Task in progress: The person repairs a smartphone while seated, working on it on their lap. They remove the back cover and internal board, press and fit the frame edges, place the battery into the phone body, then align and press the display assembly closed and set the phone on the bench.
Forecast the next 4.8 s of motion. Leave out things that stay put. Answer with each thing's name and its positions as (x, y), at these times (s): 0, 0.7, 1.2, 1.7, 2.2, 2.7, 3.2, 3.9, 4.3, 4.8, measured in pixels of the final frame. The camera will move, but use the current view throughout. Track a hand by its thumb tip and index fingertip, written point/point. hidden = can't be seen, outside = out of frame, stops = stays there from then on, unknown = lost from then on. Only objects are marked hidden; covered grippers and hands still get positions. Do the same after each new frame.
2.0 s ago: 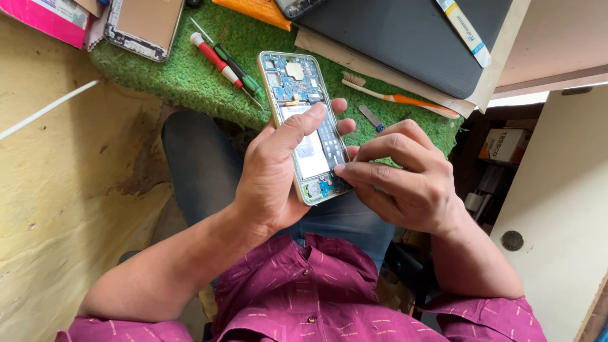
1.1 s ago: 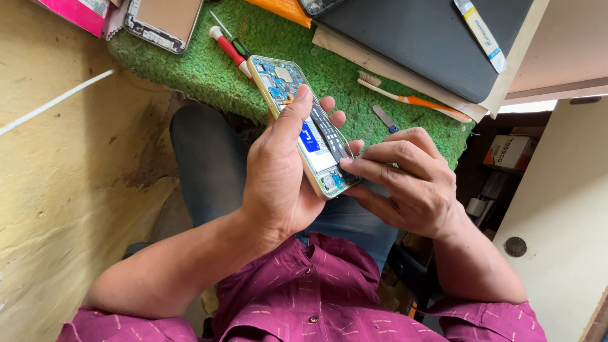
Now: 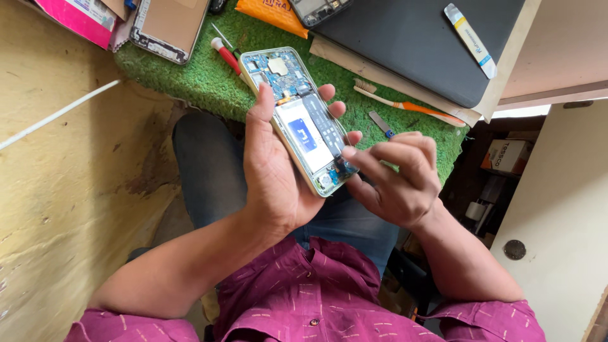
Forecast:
opened smartphone with pale green frame: (299, 122) (285, 126) (288, 126) (303, 131) (302, 131) (295, 132) (293, 130) (295, 130) (292, 127) (297, 124)
left hand: (251, 92)/(308, 77) (263, 107)/(295, 86) (267, 106)/(301, 88) (291, 112)/(309, 93) (293, 111)/(306, 95) (286, 111)/(296, 94) (283, 110)/(294, 92) (283, 108)/(297, 94) (273, 103)/(305, 97) (270, 100)/(313, 89)
right hand: (347, 171)/(350, 153) (340, 176)/(341, 157) (339, 178)/(342, 155) (344, 169)/(347, 158) (342, 167)/(347, 159) (334, 169)/(340, 160) (334, 168)/(338, 157) (334, 166)/(339, 156) (338, 180)/(333, 159) (341, 169)/(353, 149)

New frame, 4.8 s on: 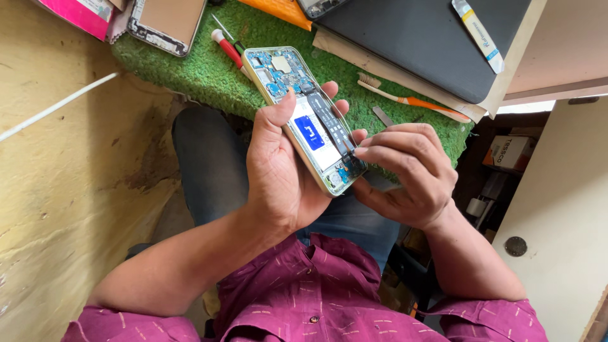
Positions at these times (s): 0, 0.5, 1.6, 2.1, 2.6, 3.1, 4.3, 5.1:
opened smartphone with pale green frame: (305, 121) (319, 104) (420, 132) (414, 128) (406, 142) (355, 94) (374, 135) (402, 133)
left hand: (278, 95)/(322, 83) (351, 126)/(347, 66) (407, 153)/(417, 82) (408, 141)/(411, 69) (394, 142)/(396, 80) (323, 86)/(369, 67) (394, 87)/(357, 58) (447, 107)/(419, 51)
right hand: (350, 167)/(365, 148) (352, 180)/(368, 145) (418, 143)/(422, 118) (409, 140)/(411, 124) (406, 133)/(403, 118) (348, 164)/(370, 91) (404, 138)/(351, 146) (442, 154)/(374, 146)

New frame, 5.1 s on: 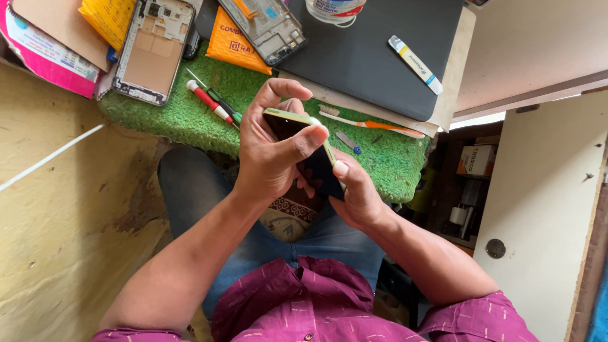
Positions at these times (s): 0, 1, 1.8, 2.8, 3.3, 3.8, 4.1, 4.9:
opened smartphone with pale green frame: (309, 152) (301, 155) (298, 154) (298, 155) (298, 155) (298, 154) (299, 155) (303, 141)
left hand: (321, 132)/(304, 96) (318, 140)/(304, 98) (315, 139)/(303, 96) (316, 139)/(302, 99) (316, 139)/(302, 99) (315, 139)/(301, 99) (312, 148)/(302, 92) (226, 107)/(205, 80)
right hand: (341, 164)/(303, 164) (336, 167)/(296, 162) (333, 167)/(295, 163) (334, 167)/(295, 163) (333, 168)/(295, 163) (333, 167)/(294, 160) (334, 173)/(293, 154) (294, 168)/(328, 117)

